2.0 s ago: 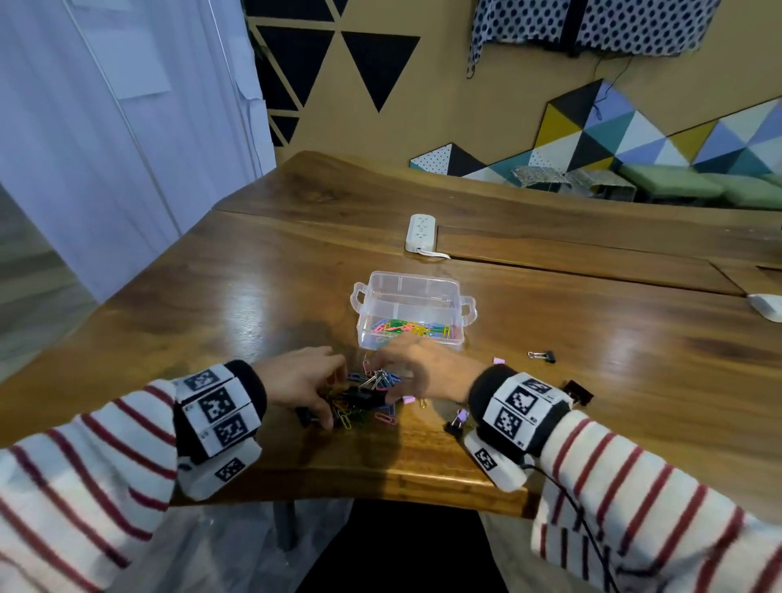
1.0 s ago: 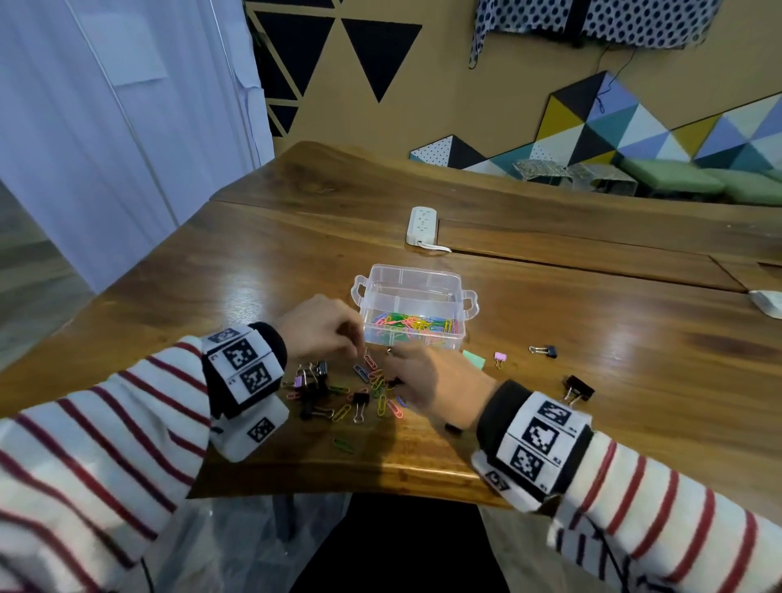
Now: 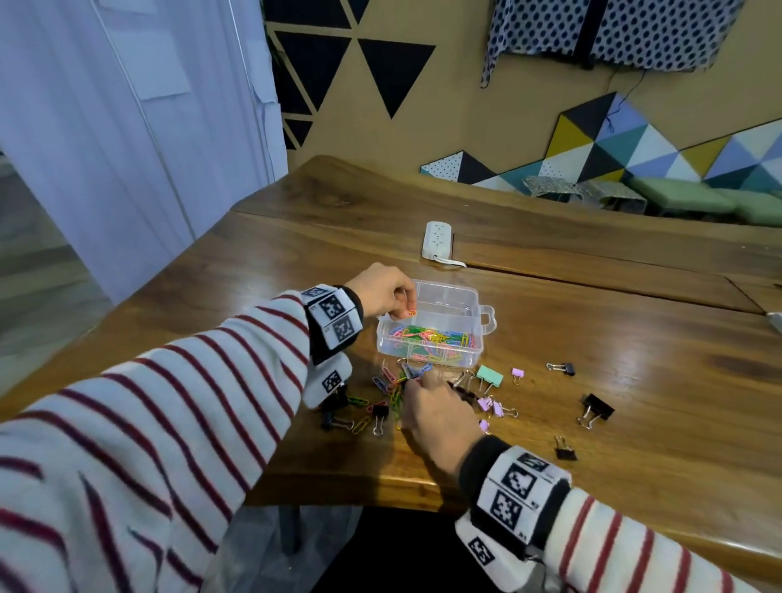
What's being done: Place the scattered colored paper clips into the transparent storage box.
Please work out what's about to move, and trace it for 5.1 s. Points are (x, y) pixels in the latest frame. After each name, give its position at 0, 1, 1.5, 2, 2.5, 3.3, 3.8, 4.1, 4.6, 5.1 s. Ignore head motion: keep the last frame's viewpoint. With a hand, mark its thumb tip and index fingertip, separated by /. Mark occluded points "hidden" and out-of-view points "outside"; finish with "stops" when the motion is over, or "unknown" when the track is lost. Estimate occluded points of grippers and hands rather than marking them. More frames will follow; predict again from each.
left hand: (400, 309)/(408, 310) (387, 315)/(396, 320) (374, 440)/(370, 392) (371, 402)/(375, 381) (389, 400)/(399, 373) (372, 402)/(376, 391) (369, 389)/(375, 390) (385, 303)/(398, 308) (414, 398)/(413, 384) (416, 423)/(417, 409)
right hand: (408, 416)/(406, 395) (438, 401)/(426, 394) (436, 368)/(426, 367) (424, 335)/(418, 332) (401, 380)/(397, 379) (461, 339)/(448, 340) (462, 319)/(450, 317) (437, 395)/(425, 395) (431, 406)/(425, 405) (461, 385)/(454, 377)

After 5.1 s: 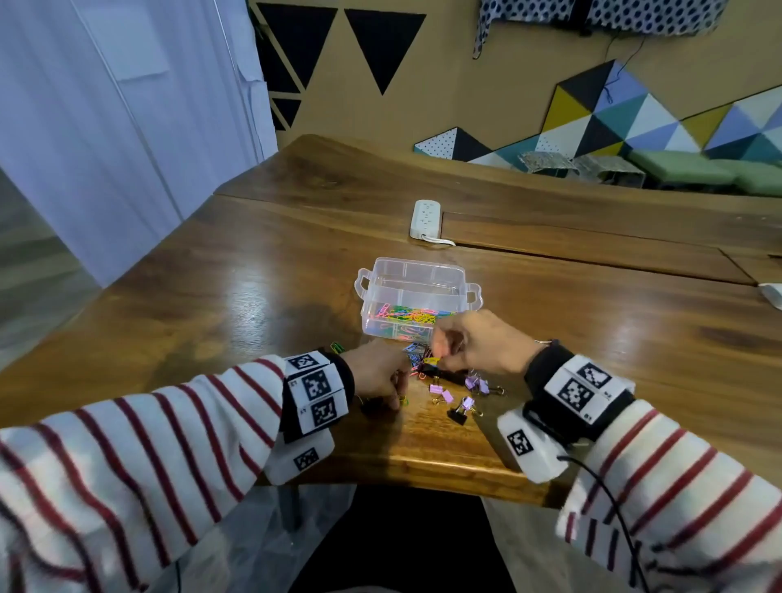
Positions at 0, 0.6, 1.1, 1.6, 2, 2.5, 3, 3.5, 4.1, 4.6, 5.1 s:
large black binder clip: (413, 363) (413, 363) (428, 354) (467, 329) (477, 339) (486, 349) (494, 356) stops
left hand: (401, 402)/(402, 388) (388, 277)/(398, 279) (370, 328)/(380, 321) (400, 371)/(409, 345) (394, 362)/(395, 351) (370, 345)/(378, 323) (393, 294)/(396, 294) (332, 316)/(346, 319) (333, 375)/(351, 371) (334, 381)/(340, 380) (391, 353)/(394, 356)
right hand: (445, 364)/(437, 355) (451, 301)/(439, 304) (425, 367)/(418, 336) (460, 342)/(453, 322) (468, 353)/(458, 334) (403, 389)/(396, 345) (406, 373)/(402, 370) (444, 303)/(438, 301) (411, 389)/(421, 356) (409, 385)/(408, 365) (422, 386)/(417, 387)

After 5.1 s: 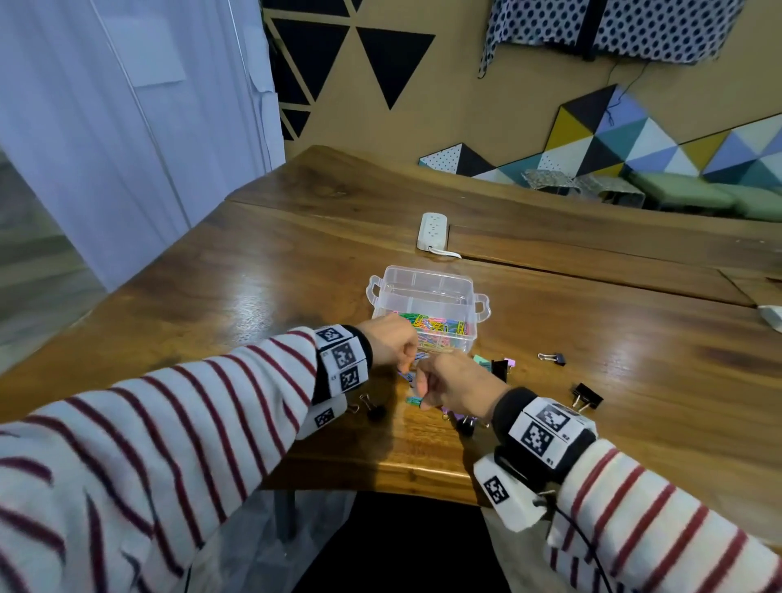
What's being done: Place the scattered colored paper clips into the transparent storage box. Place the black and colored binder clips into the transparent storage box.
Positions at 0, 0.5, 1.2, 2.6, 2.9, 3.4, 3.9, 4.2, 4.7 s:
yellow paper clip: hidden hidden (407, 389) (407, 389) (407, 389) (407, 389) (404, 394) (431, 322) hidden
green paper clip: (347, 356) (347, 356) (347, 356) hidden (347, 353) (419, 293) hidden hidden hidden
teal paper clip: (414, 399) (453, 298) hidden hidden hidden hidden hidden hidden hidden
left hand: (398, 362)/(401, 365) (402, 373)/(408, 373) (326, 350)/(335, 344) (344, 357)/(355, 349) (340, 349)/(347, 353) (411, 294)/(415, 292) (369, 300)/(387, 297) (289, 390)/(291, 391) (317, 385)/(323, 378)
right hand: (429, 396)/(425, 396) (470, 302)/(458, 299) (436, 357)/(427, 350) (446, 325)/(435, 314) (410, 349)/(400, 337) (416, 384)/(412, 378) (411, 384)/(410, 395) (444, 325)/(434, 326) (511, 337)/(503, 335)

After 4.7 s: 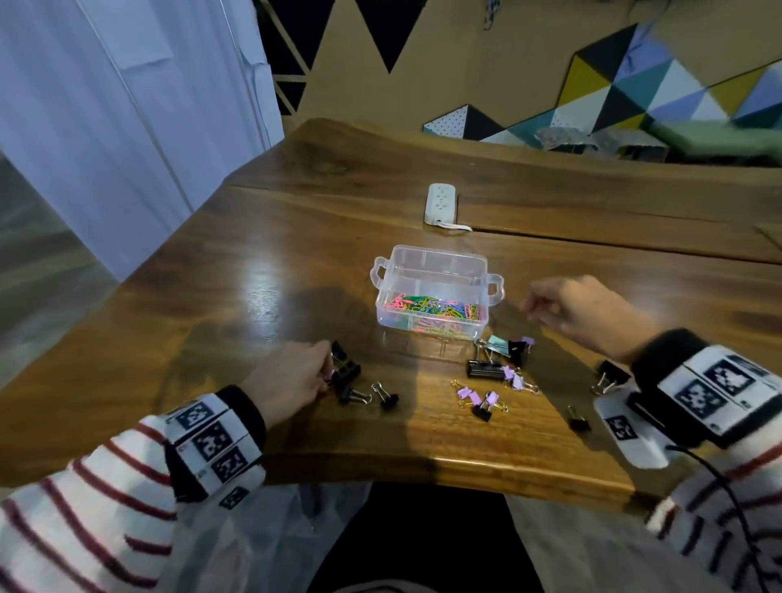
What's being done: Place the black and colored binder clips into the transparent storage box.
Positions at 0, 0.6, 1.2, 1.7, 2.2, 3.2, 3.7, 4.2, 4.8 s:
large black binder clip: (485, 370) (490, 362) (497, 352) (508, 276) (434, 274) stops
large black binder clip: (518, 352) (518, 352) (518, 352) (518, 352) (518, 352) (473, 262) (432, 277) (453, 279) (453, 279)
large black binder clip: (613, 373) (613, 373) (613, 373) (613, 373) (613, 373) (613, 373) (613, 373) (613, 373) (597, 369)
large black binder clip: (346, 374) (367, 371) (360, 372) (360, 372) (360, 372) (366, 373) (387, 263) (411, 266) (400, 281)
left hand: (326, 375)/(332, 368) (364, 357)/(370, 358) (410, 308)/(410, 264) (383, 322)/(383, 324) (359, 311)/(377, 289) (374, 380)/(377, 360) (381, 268)/(381, 266) (410, 263)/(411, 255) (513, 348)/(524, 330)
right hand: (529, 316)/(521, 314) (490, 378)/(455, 347) (492, 361)/(476, 345) (499, 280)/(497, 270) (467, 283)/(460, 260) (477, 262)/(479, 259) (435, 286)/(428, 268) (579, 316)/(573, 310) (593, 392)/(589, 359)

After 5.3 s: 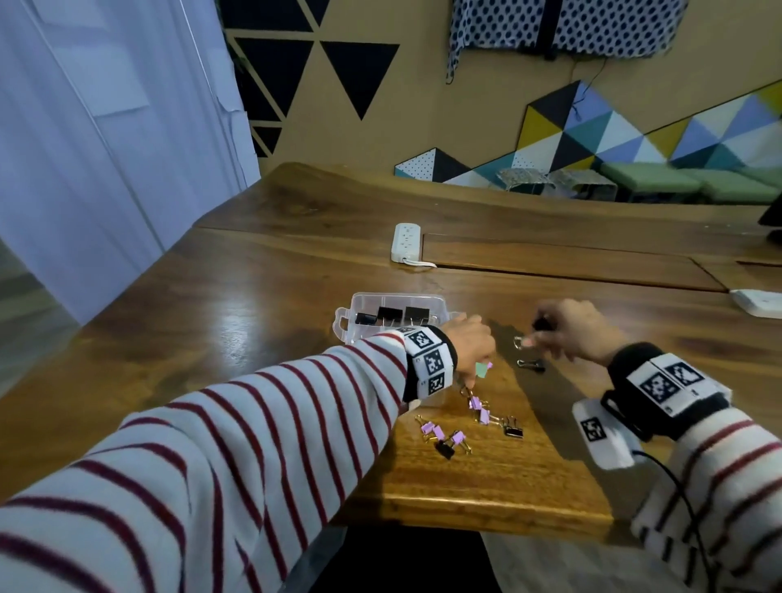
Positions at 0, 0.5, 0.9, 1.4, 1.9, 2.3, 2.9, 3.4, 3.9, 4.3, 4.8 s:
mint green binder clip: (481, 369) (347, 273) (358, 285) (402, 307) (396, 318) stops
large black binder clip: (544, 324) (441, 297) hidden hidden hidden hidden hidden hidden hidden hidden hidden
small black binder clip: (534, 366) (534, 366) (534, 366) (534, 366) (534, 366) (534, 366) (534, 366) (534, 366) (523, 366) (526, 375) (450, 301)
small black binder clip: (299, 393) (299, 393) (299, 393) (299, 393) (299, 393) (299, 393) (310, 413) (308, 421) (310, 420) (297, 410) (368, 317)
small purple binder clip: (306, 433) (306, 433) (306, 433) (306, 433) (306, 433) (306, 433) hidden hidden hidden (299, 415) (362, 310)
small purple binder clip: (475, 402) (475, 402) (475, 402) (474, 403) (476, 400) (458, 303) (412, 320) stops
small purple binder clip: (485, 416) (485, 416) (485, 416) (486, 403) (488, 390) (461, 300) hidden hidden hidden hidden hidden
left hand: (479, 380)/(483, 356) (359, 288)/(365, 276) (350, 284)/(366, 271) (393, 303)/(403, 292) (313, 334)/(324, 313) (293, 440)/(306, 349) (320, 449)/(333, 402) (322, 433)/(337, 414) (316, 423)/(330, 413) (312, 420)/(319, 411) (365, 322)/(371, 315)
right hand: (526, 341)/(535, 335) (442, 309)/(436, 306) (487, 371)/(472, 350) (479, 422)/(456, 393) (478, 409)/(469, 398) (453, 319)/(447, 306) (442, 311)/(432, 302) (491, 442)/(495, 404) (514, 373)/(508, 361) (528, 380)/(515, 348) (456, 312)/(449, 300)

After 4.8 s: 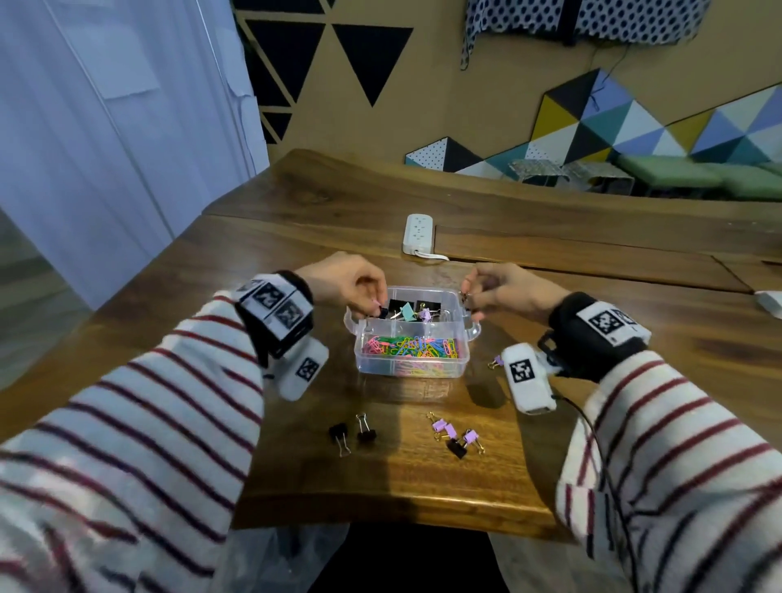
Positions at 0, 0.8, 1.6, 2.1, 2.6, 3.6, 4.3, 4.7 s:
small black binder clip: (457, 449) (457, 449) (468, 429) (482, 390) (434, 280) hidden hidden hidden
small black binder clip: (367, 435) (367, 435) (367, 435) (367, 435) (367, 435) (412, 411) (388, 286) hidden
small black binder clip: (338, 432) (338, 432) (360, 431) (349, 425) (355, 404) hidden hidden hidden
small purple binder clip: (375, 304) (396, 314) (396, 314) (396, 314) (396, 314) (396, 314) hidden hidden
small purple binder clip: (499, 361) (499, 361) (499, 361) hidden hidden (494, 367) (480, 423) (469, 413)
small purple binder clip: (470, 437) (470, 437) (475, 421) (481, 397) (432, 285) (426, 306) (426, 306) hidden
left hand: (378, 316)/(384, 309) (342, 398)/(372, 375) (364, 447)/(372, 421) (361, 429)/(365, 419) (355, 405)/(361, 409) (412, 412)/(424, 406) (386, 293)/(390, 285) (397, 316)/(410, 286)
right hand: (471, 308)/(465, 295) (456, 297)/(448, 289) (460, 440)/(453, 417) (488, 396)/(482, 390) (436, 287)/(432, 282) (498, 370)/(493, 365) (489, 402)/(475, 419) (444, 435)/(452, 392)

